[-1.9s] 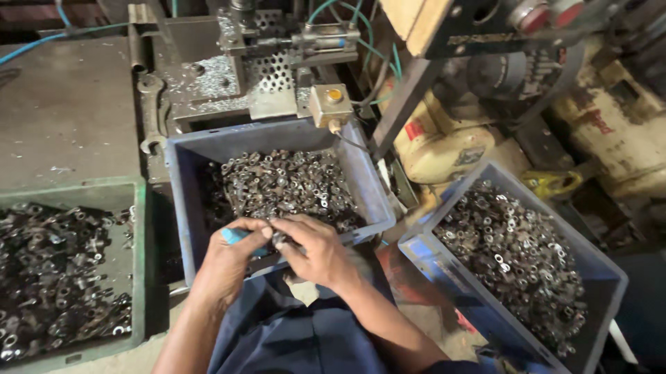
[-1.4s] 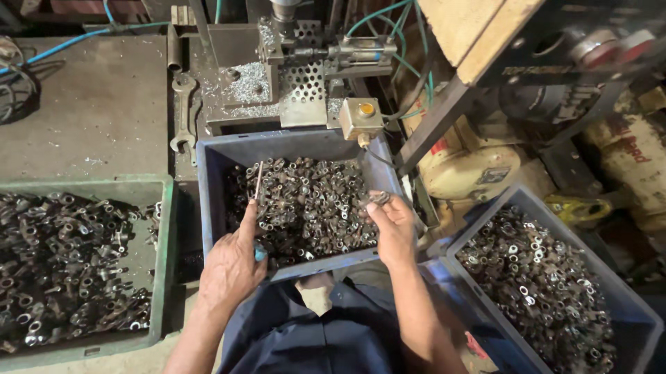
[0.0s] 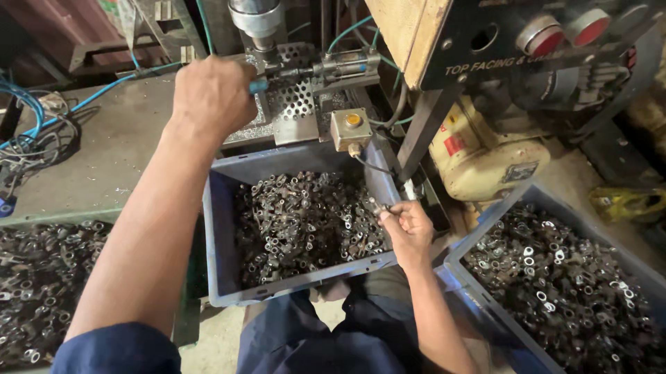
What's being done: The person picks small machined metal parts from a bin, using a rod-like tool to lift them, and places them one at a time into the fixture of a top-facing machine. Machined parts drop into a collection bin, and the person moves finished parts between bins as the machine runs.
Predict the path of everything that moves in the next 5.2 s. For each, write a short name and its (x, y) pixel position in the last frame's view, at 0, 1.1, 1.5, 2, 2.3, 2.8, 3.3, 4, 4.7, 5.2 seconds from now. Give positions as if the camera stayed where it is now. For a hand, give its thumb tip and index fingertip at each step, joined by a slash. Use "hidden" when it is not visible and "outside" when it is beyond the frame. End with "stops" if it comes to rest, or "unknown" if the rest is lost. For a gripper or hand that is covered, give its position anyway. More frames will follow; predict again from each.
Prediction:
blue-handled rod-like file: (255, 86) (257, 197) (258, 199) (253, 198) (187, 220) (135, 242) (89, 263) (117, 263) (154, 263) (273, 251)
small metal eyelet part: (379, 209) (302, 100) (295, 79) (275, 73) stops
small metal eyelet part: hidden hidden hidden hidden hidden hidden hidden hidden (171, 257) (323, 244)
left hand: (239, 89)/(241, 88) (253, 209)/(254, 195) (253, 215)/(254, 195) (250, 203)/(249, 188) (193, 219)/(186, 201) (106, 287)/(107, 287) (111, 281)/(115, 287) (130, 286)/(132, 293) (177, 259)/(176, 255) (295, 248)/(286, 242)
right hand: (384, 213)/(389, 210) (311, 98)/(314, 96) (304, 78)/(305, 78) (350, 126)/(364, 114) (356, 156)/(372, 127) (374, 197)/(385, 183) (382, 189)/(392, 177) (379, 185)/(387, 174) (338, 234)/(338, 216) (326, 251)/(326, 234)

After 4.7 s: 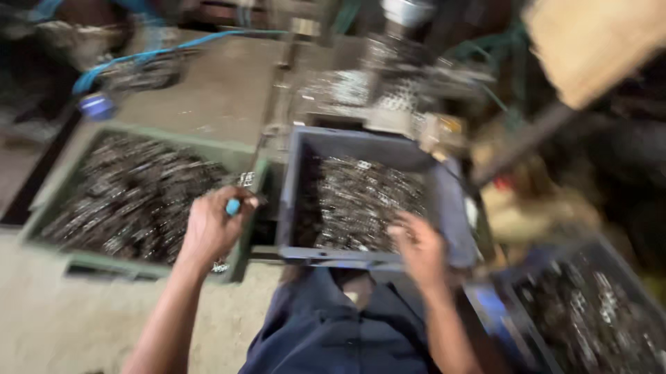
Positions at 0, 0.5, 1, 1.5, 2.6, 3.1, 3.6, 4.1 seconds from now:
blue-handled rod-like file: (235, 202) (337, 226) (324, 164) (376, 78) (330, 169) (334, 168) (328, 169) (166, 181)
small metal eyelet part: (255, 201) (394, 231) (461, 219) (464, 212) (400, 98) (395, 74) (397, 67) (397, 67)
left hand: (255, 205)/(253, 201) (358, 229)/(350, 221) (342, 164)/(338, 151) (359, 74)/(362, 74) (323, 176)/(327, 164) (326, 179)/(330, 166) (325, 175)/(330, 159) (166, 187)/(162, 174)
right hand: (396, 230)/(398, 214) (383, 241)/(387, 226) (439, 226)/(450, 215) (448, 226)/(455, 220) (407, 102)/(406, 101) (398, 80)/(397, 76) (437, 134)/(452, 132) (440, 224)/(457, 210)

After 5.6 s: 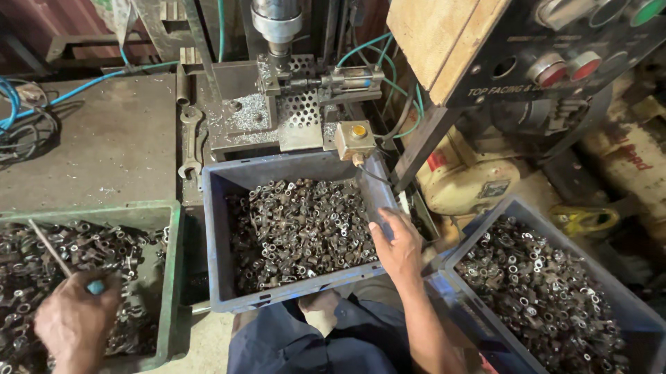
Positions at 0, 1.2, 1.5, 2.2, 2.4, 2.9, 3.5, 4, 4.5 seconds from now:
blue-handled rod-like file: (68, 270) (258, 241) (258, 235) (250, 102) (267, 92) (231, 199) (252, 200) stops
small metal eyelet part: hidden (355, 229) (380, 213) (382, 214) (384, 211) (364, 203) (292, 103) (295, 98) (285, 85)
left hand: (116, 276)/(103, 281) (268, 270)/(264, 264) (258, 270)/(256, 239) (238, 103)/(241, 99) (246, 96)/(247, 98) (244, 196)/(243, 184) (248, 207)/(248, 194) stops
right hand: (373, 225)/(380, 209) (355, 237)/(360, 218) (377, 214)/(383, 200) (376, 224)/(383, 218) (379, 223)/(382, 217) (372, 206)/(370, 198) (304, 99)/(302, 99) (316, 104)/(316, 102) (303, 115)/(307, 99)

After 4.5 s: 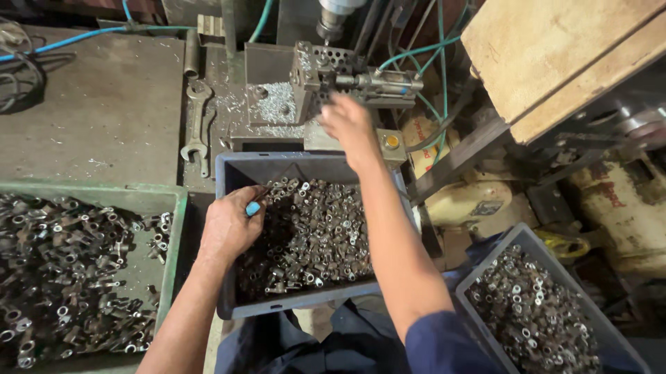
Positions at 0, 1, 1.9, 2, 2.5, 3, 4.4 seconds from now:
blue-handled rod-like file: (265, 193) (133, 192) (118, 208) (110, 214) (110, 236) (255, 239) (101, 276)
small metal eyelet part: hidden hidden hidden hidden hidden (298, 278) (357, 233)
left hand: (262, 201)/(262, 188) (136, 225)/(141, 205) (134, 232)/(132, 236) (138, 238)/(137, 231) (129, 241)/(116, 231) (290, 261)/(285, 255) (156, 285)/(144, 274)
right hand: (327, 112)/(332, 95) (380, 224)/(396, 205) (375, 239)/(385, 226) (375, 239)/(384, 225) (371, 243)/(380, 227) (357, 269)/(367, 244) (355, 239)/(359, 223)

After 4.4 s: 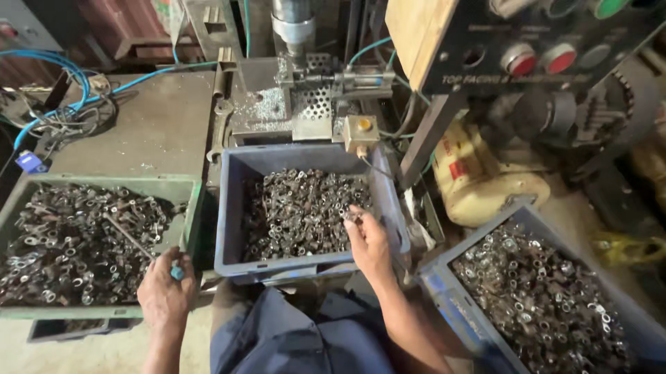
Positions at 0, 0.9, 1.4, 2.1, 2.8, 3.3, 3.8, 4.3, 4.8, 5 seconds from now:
blue-handled rod-like file: (144, 249) (140, 247) (158, 241) (165, 242) (170, 244) (157, 246) (162, 245) (186, 250) (186, 244) (179, 245)
small metal eyelet part: (351, 216) (348, 221) (340, 200) (308, 100) (320, 99) (316, 96) (308, 84) (303, 81) stops
left hand: (184, 259)/(176, 251) (182, 265)/(137, 241) (188, 271)/(152, 241) (192, 274)/(159, 245) (196, 274)/(164, 244) (187, 270)/(151, 247) (192, 258)/(160, 247) (192, 251)/(173, 245) (192, 247)/(178, 243) (186, 247)/(168, 241)
right hand: (348, 221)/(352, 207) (344, 229)/(351, 214) (338, 211)/(344, 195) (314, 96)/(314, 97) (329, 96)/(327, 96) (328, 96)/(330, 96) (313, 106)/(318, 89) (361, 141)/(375, 124) (360, 182)/(384, 150) (366, 211)/(382, 191)

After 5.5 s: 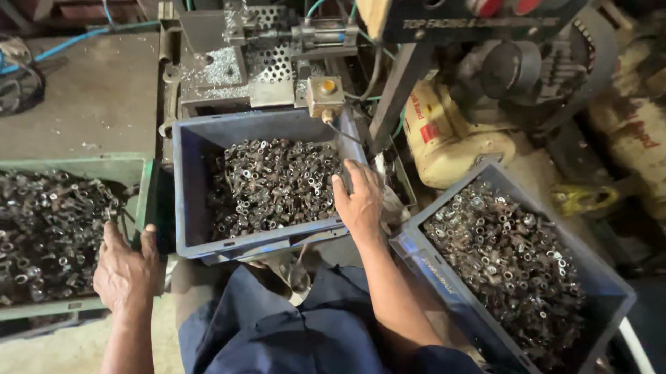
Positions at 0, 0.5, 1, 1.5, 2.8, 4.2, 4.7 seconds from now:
blue-handled rod-like file: (127, 229) (128, 244) (128, 244) (128, 244) (128, 244) (128, 244) (139, 243)
small metal eyelet part: hidden hidden hidden hidden (94, 226) (254, 237) (334, 185)
left hand: (151, 228)/(110, 224) (258, 300)/(254, 290) (304, 317)/(301, 316) (301, 299)/(298, 299) (107, 228)/(100, 229) (238, 248)/(234, 237) (132, 265)/(138, 241)
right hand: (337, 177)/(347, 160) (402, 85)/(441, 67) (446, 31)/(477, 20) (476, 67)/(484, 56) (344, 193)/(355, 174) (256, 242)/(251, 221) (335, 191)/(336, 174)

